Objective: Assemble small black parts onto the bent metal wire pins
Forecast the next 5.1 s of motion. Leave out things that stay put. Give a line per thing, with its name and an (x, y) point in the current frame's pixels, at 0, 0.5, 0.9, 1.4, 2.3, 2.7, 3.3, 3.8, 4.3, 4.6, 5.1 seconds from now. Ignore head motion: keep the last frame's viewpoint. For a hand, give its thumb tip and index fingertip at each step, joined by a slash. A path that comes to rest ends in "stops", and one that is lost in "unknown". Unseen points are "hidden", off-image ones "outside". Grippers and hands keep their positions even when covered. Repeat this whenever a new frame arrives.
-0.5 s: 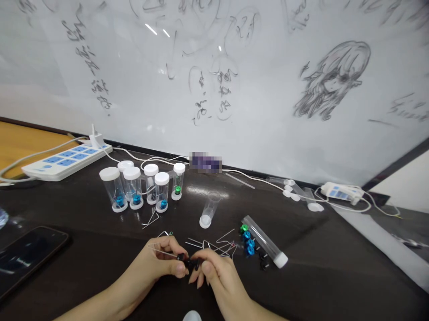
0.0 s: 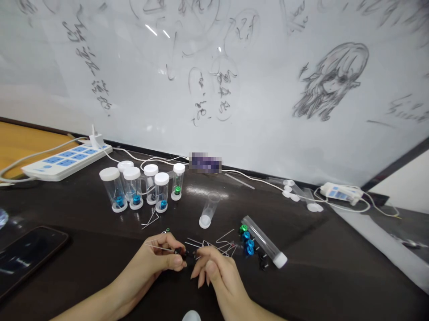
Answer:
small black part assembly: (187, 256) (188, 260) (186, 258) (186, 257) (189, 266) (187, 269) (188, 262) (191, 265) (190, 269) (190, 271) (190, 273)
bent metal wire pin: (163, 249) (163, 247) (163, 248) (162, 248) (166, 256) (166, 256) (166, 255) (168, 260) (167, 257) stops
left hand: (185, 262)/(180, 251) (186, 265)/(182, 252) (185, 264)/(181, 251) (185, 264)/(180, 251) (188, 277)/(184, 262) (189, 280)/(184, 263) (190, 271)/(184, 259) (189, 266)/(183, 261) (189, 266)/(183, 262) (188, 269)/(183, 262) (187, 273)/(182, 265)
right hand: (209, 260)/(194, 258) (210, 263)/(192, 255) (210, 261)/(194, 255) (211, 262)/(195, 250) (192, 275)/(196, 269) (197, 264)/(197, 285) (196, 265)/(195, 266) (194, 272)/(195, 265) (194, 270)/(193, 274) (193, 279)/(195, 277) (191, 281)/(195, 278)

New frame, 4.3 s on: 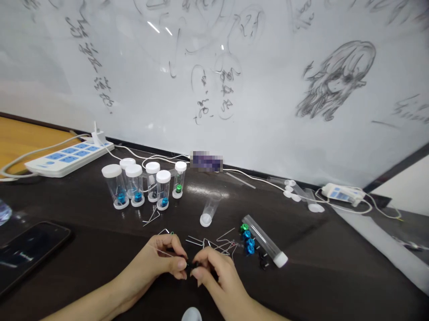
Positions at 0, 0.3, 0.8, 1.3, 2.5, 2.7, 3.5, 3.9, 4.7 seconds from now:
left hand: (190, 264)/(184, 260) (189, 266)/(184, 259) (188, 270)/(183, 262) (188, 275)/(184, 261) (189, 267)/(185, 258) (188, 264)/(185, 257) (189, 271)/(185, 259) (187, 264)/(186, 257) (190, 271)/(186, 259)
right hand: (195, 268)/(194, 272) (194, 277)/(196, 274) (191, 278)/(196, 275) (194, 276)/(198, 272) (198, 265)/(197, 270) (196, 266)/(198, 268) (202, 258)/(197, 286) (193, 272)/(197, 269) (195, 269)/(197, 280)

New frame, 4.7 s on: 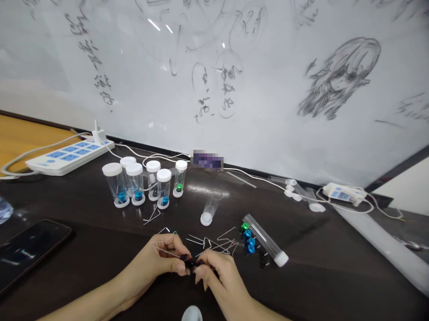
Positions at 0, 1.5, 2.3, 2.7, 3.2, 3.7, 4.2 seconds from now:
right hand: (196, 268)/(198, 279) (194, 268)/(200, 282) (187, 280)/(198, 276) (192, 273)/(200, 283) (197, 264)/(201, 278) (197, 265)/(201, 286) (191, 277)/(199, 273)

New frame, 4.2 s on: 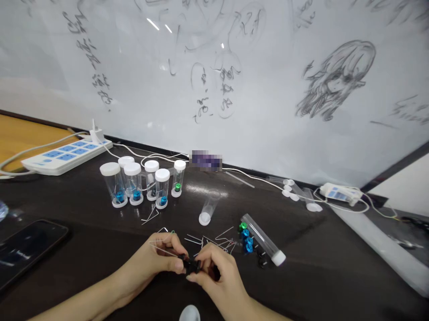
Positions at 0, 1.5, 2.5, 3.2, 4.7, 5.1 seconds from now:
small black part assembly: (190, 266) (191, 264) (190, 265) (190, 267) (190, 257) (190, 256)
left hand: (186, 269)/(183, 258) (188, 269)/(185, 258) (188, 269)/(185, 259) (187, 273)/(183, 261) (187, 259)/(182, 251) (187, 260)/(182, 251)
right hand: (189, 276)/(197, 272) (190, 273)/(198, 269) (188, 272)/(197, 278) (189, 274)/(198, 280) (207, 251)/(196, 273) (203, 252)/(197, 268)

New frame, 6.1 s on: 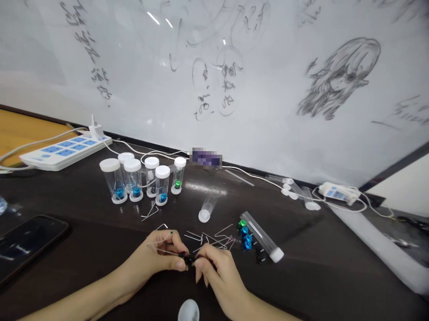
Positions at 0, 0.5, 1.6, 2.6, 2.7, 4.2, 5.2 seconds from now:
left hand: (186, 267)/(183, 256) (189, 264)/(185, 253) (189, 266)/(185, 255) (188, 261)/(184, 252) (188, 262)/(184, 252) (188, 266)/(184, 255) (188, 257)/(187, 247)
right hand: (194, 257)/(197, 274) (192, 262)/(199, 262) (190, 263)/(198, 268) (194, 257)/(198, 271) (192, 260)/(197, 267) (188, 265)/(195, 271) (193, 263)/(195, 258)

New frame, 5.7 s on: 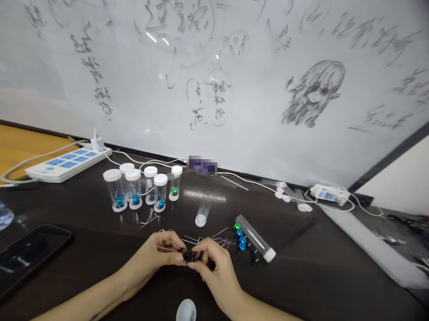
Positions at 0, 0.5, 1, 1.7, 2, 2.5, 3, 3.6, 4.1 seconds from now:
right hand: (192, 263)/(193, 258) (192, 263)/(192, 257) (191, 261)/(195, 256) (188, 263)/(193, 266) (190, 260)/(191, 266) (191, 256)/(191, 272) (188, 264)/(192, 262) (189, 263)/(192, 275) (186, 270)/(192, 275)

